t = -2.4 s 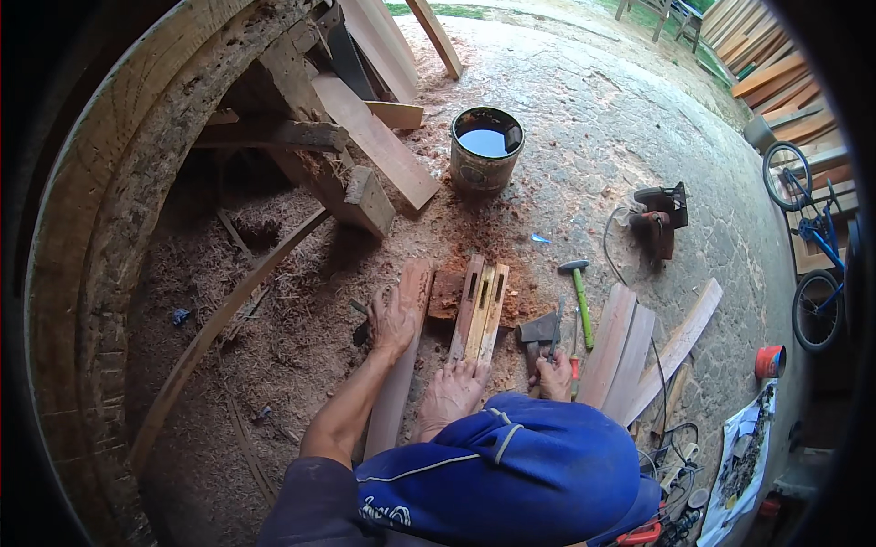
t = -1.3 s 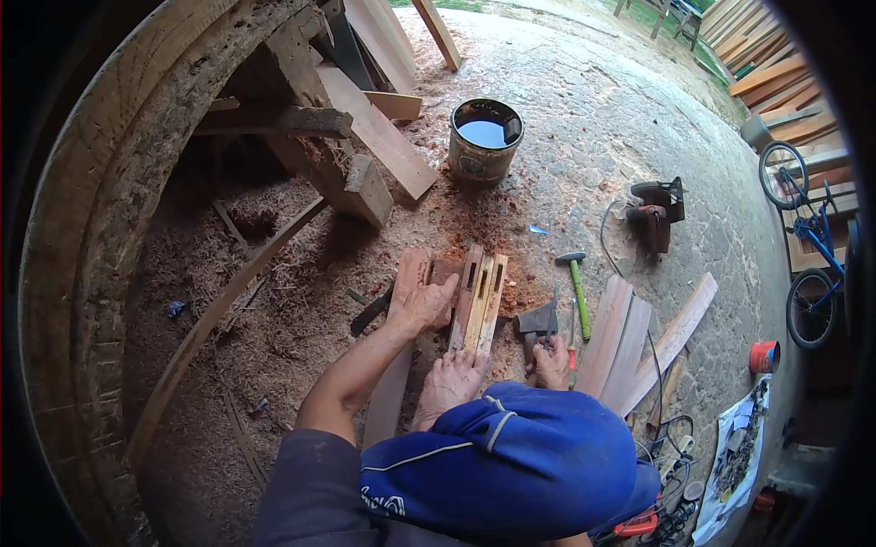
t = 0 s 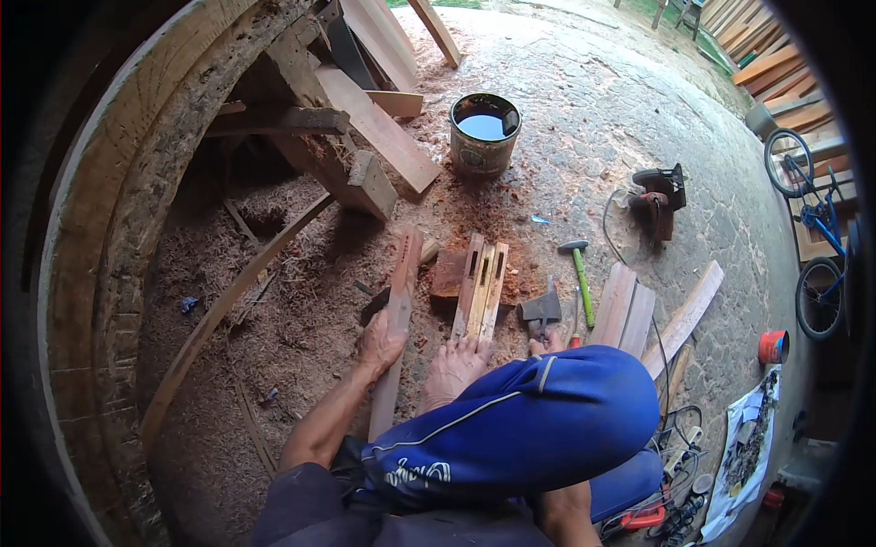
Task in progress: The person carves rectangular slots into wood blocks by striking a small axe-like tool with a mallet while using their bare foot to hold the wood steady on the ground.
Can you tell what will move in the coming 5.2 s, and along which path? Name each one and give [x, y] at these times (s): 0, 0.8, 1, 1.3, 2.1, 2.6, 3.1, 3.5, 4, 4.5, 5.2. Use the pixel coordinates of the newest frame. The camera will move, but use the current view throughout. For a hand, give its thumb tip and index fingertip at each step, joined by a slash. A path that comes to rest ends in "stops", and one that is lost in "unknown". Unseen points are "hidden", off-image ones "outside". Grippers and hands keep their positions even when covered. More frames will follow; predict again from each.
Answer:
reddish wooden plank with drilled holes: [397, 325] [444, 301] [451, 309] stops
chisel with worn wooden handle: [545, 317] [533, 293] [517, 325] [523, 333] [472, 272] [469, 180] [468, 185] [481, 191] [462, 203] stops
hatchet with wooden handle: [534, 324] [534, 324] [534, 324] [534, 324] [534, 324] [534, 324] [540, 315] [551, 303] [536, 318] stops
left hand: [401, 331]/[391, 318] [439, 325]/[448, 321] [441, 339]/[449, 334] [395, 363]/[399, 349] [490, 270]/[493, 230] [495, 198]/[489, 181] [495, 207]/[491, 184] [514, 212]/[494, 182] [496, 206]/[486, 211] [492, 214]/[475, 202] [493, 210]/[480, 211]
right hand: [531, 342]/[538, 331] [522, 317]/[528, 302] [532, 298]/[541, 281] [535, 304]/[542, 288] [501, 254]/[485, 253] [531, 356]/[548, 344] [529, 322]/[534, 326] [538, 334]/[544, 319] [521, 354]/[528, 341] stops

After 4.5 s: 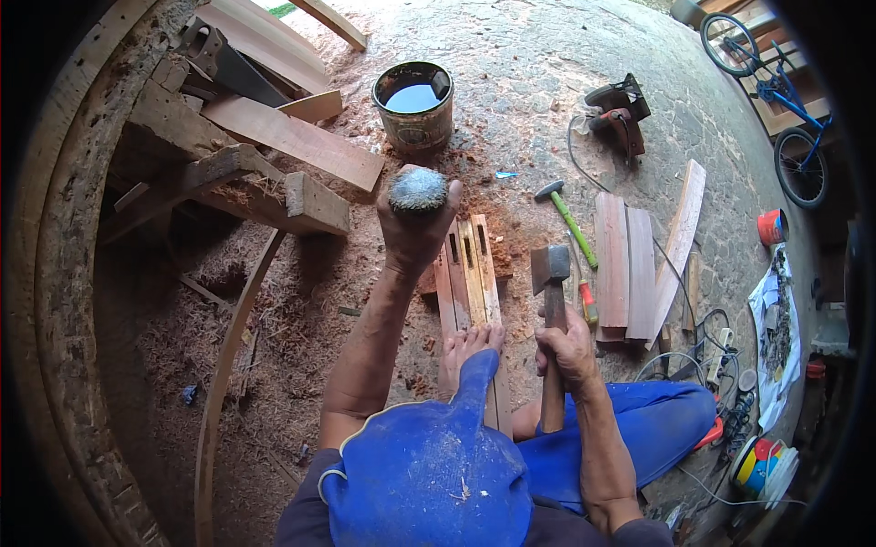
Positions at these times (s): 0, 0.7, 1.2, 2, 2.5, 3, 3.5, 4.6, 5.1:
chisel with worn wooden handle: [418, 197] [417, 195] [415, 205] [427, 221] [420, 254] [420, 181] [416, 183] [406, 175] [408, 160]
hatchet with wooden handle: [554, 305] [548, 308] [597, 303] [543, 251] [591, 285] [537, 239] [532, 243] [494, 131] [484, 37]
left hand: [457, 195]/[434, 187] [457, 190]/[443, 196] [457, 197]/[444, 203] [463, 212]/[451, 197] [451, 227]/[441, 222] [458, 173]/[446, 180] [456, 170]/[448, 183] [443, 171]/[436, 171] [440, 155]/[438, 155]
right hand: [539, 332]/[540, 313] [534, 333]/[537, 318] [528, 312]/[536, 274] [534, 262]/[514, 180] [520, 298]/[506, 237] [547, 311]/[562, 251] [543, 313]/[556, 259] [522, 211]/[509, 130] [491, 110]/[480, 32]

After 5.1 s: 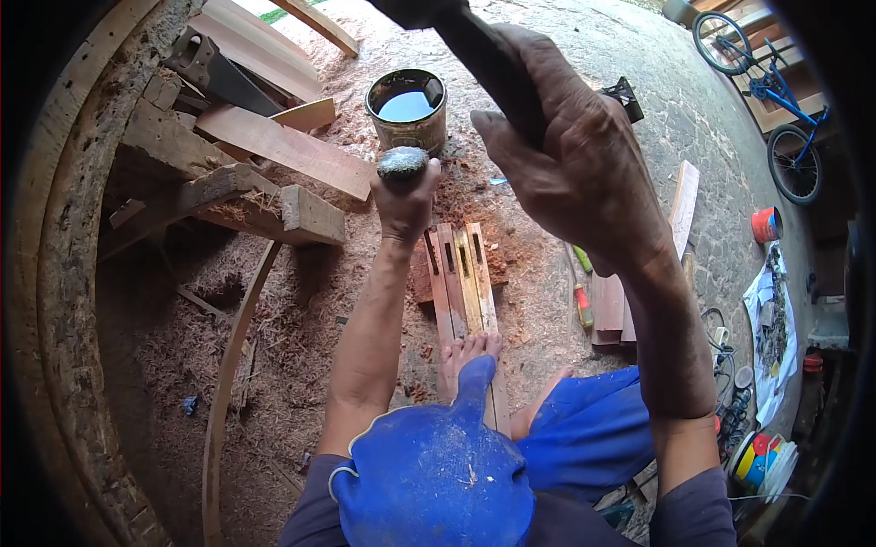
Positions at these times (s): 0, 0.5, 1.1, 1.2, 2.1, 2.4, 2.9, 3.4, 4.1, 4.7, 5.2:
chisel with worn wooden handle: [402, 171] [360, 243] [390, 190] [413, 181] [408, 196] [408, 194] [410, 186] [408, 173] [359, 309] [387, 233] [397, 223]
hatchet with wooden handle: [479, 52] [535, 247] [580, 279] [573, 274] [472, 116] [475, 117] [487, 42] [500, 17] [493, 300] [505, 255] [521, 255]
left hand: [435, 166]/[432, 165] [365, 215]/[372, 230] [429, 174]/[427, 182] [443, 169]/[441, 178] [445, 187]/[436, 191] [447, 190]/[440, 190] [446, 181]/[442, 181] [442, 166]/[440, 168] [411, 269]/[396, 275] [425, 218]/[412, 220] [440, 213]/[427, 221]
right hand: [487, 130]/[475, 49] [539, 288]/[532, 226] [559, 317]/[569, 263] [554, 315]/[562, 261] [498, 206]/[470, 94] [511, 194]/[481, 96] [512, 134]/[483, 43] [499, 64]/[473, 6] [522, 315]/[503, 291] [502, 276]/[500, 237] [509, 281]/[515, 242]

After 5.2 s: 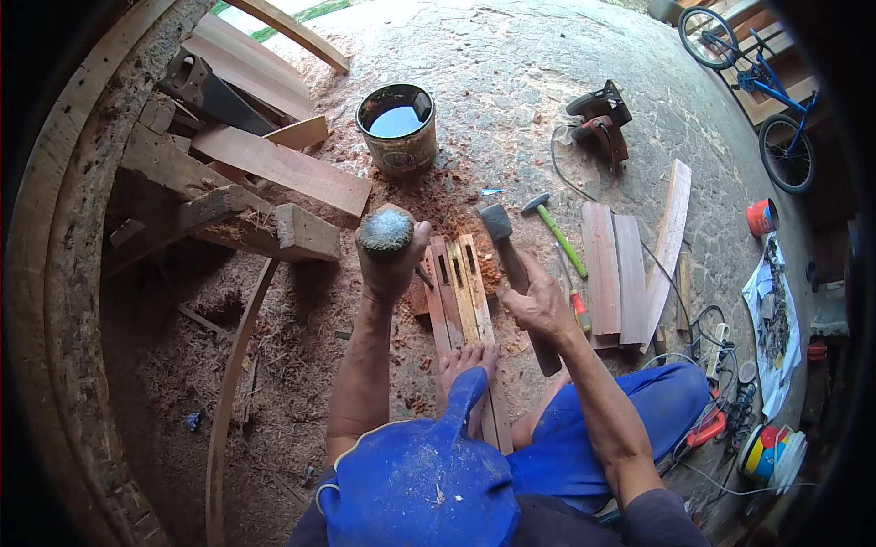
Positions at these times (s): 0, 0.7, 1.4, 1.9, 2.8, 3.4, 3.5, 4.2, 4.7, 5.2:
chisel with worn wooden handle: [387, 238] [396, 244] [406, 251] [476, 325] [403, 208] [388, 212] [413, 206] [400, 213] [394, 214] [392, 222]
hatchet with wooden handle: [512, 263] [446, 261] [466, 259] [538, 346] [520, 332] [528, 332] [528, 332] [483, 217] [445, 207] [428, 205]
left hand: [428, 227]/[416, 234] [448, 233]/[433, 220] [446, 244]/[435, 233] [495, 248]/[472, 261] [442, 196]/[429, 203] [433, 196]/[424, 206] [444, 196]/[434, 208] [433, 209]/[424, 210] [439, 193]/[427, 180] [434, 195]/[423, 179]
right hand: [501, 290]/[505, 250] [489, 298]/[470, 234] [502, 310]/[493, 259] [514, 363]/[521, 329] [505, 360]/[509, 333] [511, 360]/[514, 329] [512, 360]/[514, 329] [502, 264]/[498, 194] [492, 240]/[467, 184] [486, 226]/[465, 198]

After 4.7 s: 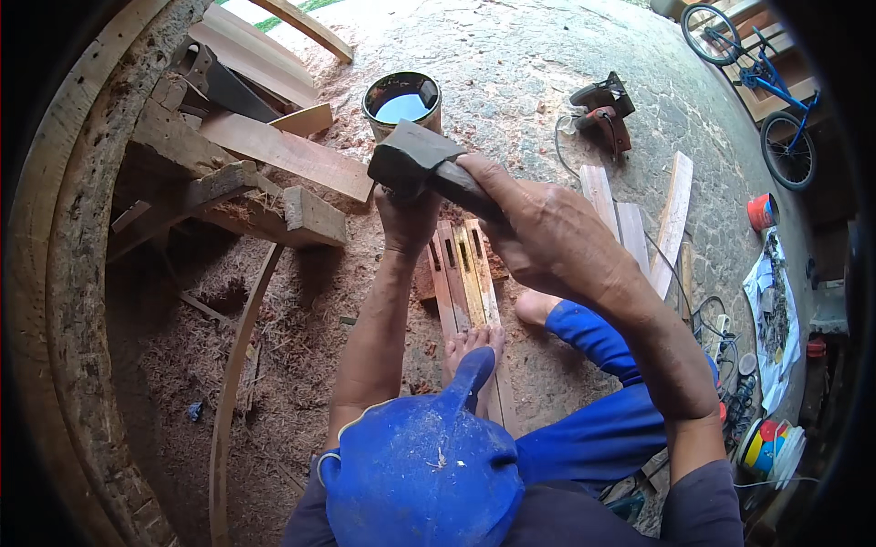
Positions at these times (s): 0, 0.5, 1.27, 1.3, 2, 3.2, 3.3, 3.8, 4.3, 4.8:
chisel with worn wooden handle: [402, 196] [400, 204] [402, 167] [403, 171] [411, 171] [426, 269] [447, 278] [412, 177] [406, 181] [433, 184]
hatchet with wooden handle: [457, 185] [439, 183] [427, 32] [478, 32] [450, 28] [510, 299] [509, 316] [506, 306] stops
left hand: [447, 175]/[435, 162] [442, 178]/[431, 162] [434, 164]/[432, 165] [436, 166]/[434, 167] [440, 169]/[438, 175] [467, 251]/[453, 253] [476, 256]/[460, 258] [453, 169]/[437, 172] [445, 169]/[438, 173] [462, 176]/[448, 178]
right hand: [503, 217]/[479, 162] [495, 205]/[476, 178] [474, 100]/[458, 52] [470, 83]/[460, 40] [481, 112]/[452, 70] [500, 326]/[502, 286] [499, 336]/[500, 299] stops

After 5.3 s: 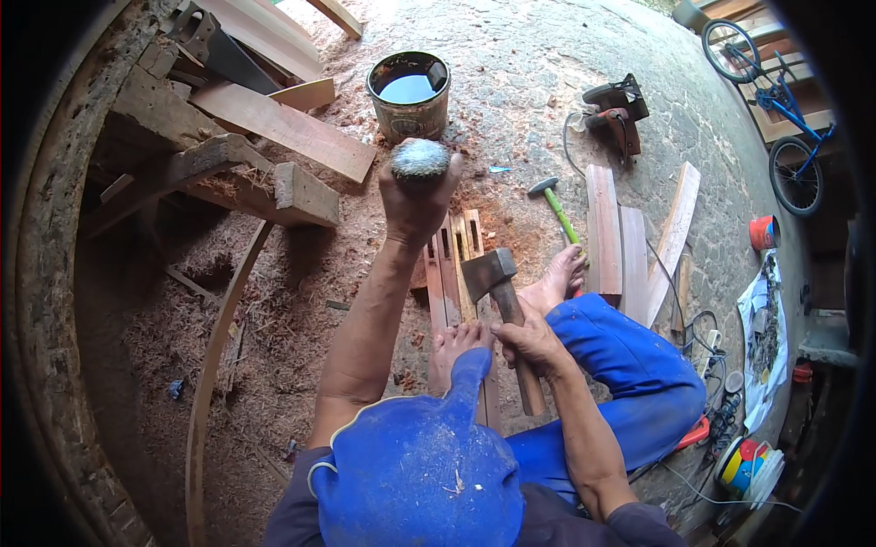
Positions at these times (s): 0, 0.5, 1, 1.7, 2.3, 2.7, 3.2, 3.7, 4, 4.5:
chisel with worn wooden handle: [419, 167] [409, 182] [410, 181] [404, 167] [404, 152] [406, 182] [409, 202] [412, 159] [403, 150] [414, 206]
hatchet with wooden handle: [508, 305] [519, 273] [530, 193] [471, 157] [470, 63] [467, 174] [457, 185] [447, 84] [464, 137] [471, 190]
left hand: [462, 162]/[449, 163] [449, 178]/[433, 179] [451, 178]/[436, 178] [443, 165]/[439, 158] [438, 151]/[436, 157] [454, 164]/[447, 147] [456, 177]/[451, 168] [450, 161]/[444, 162] [444, 154]/[440, 155] [457, 169]/[452, 156]
right hand: [493, 329]/[494, 303] [500, 302]/[509, 258] [537, 250]/[540, 169] [514, 214]/[493, 137] [515, 153]/[486, 65] [515, 210]/[493, 162] [515, 224]/[499, 191] [510, 129]/[493, 94] [521, 194]/[493, 131] [524, 225]/[500, 180]

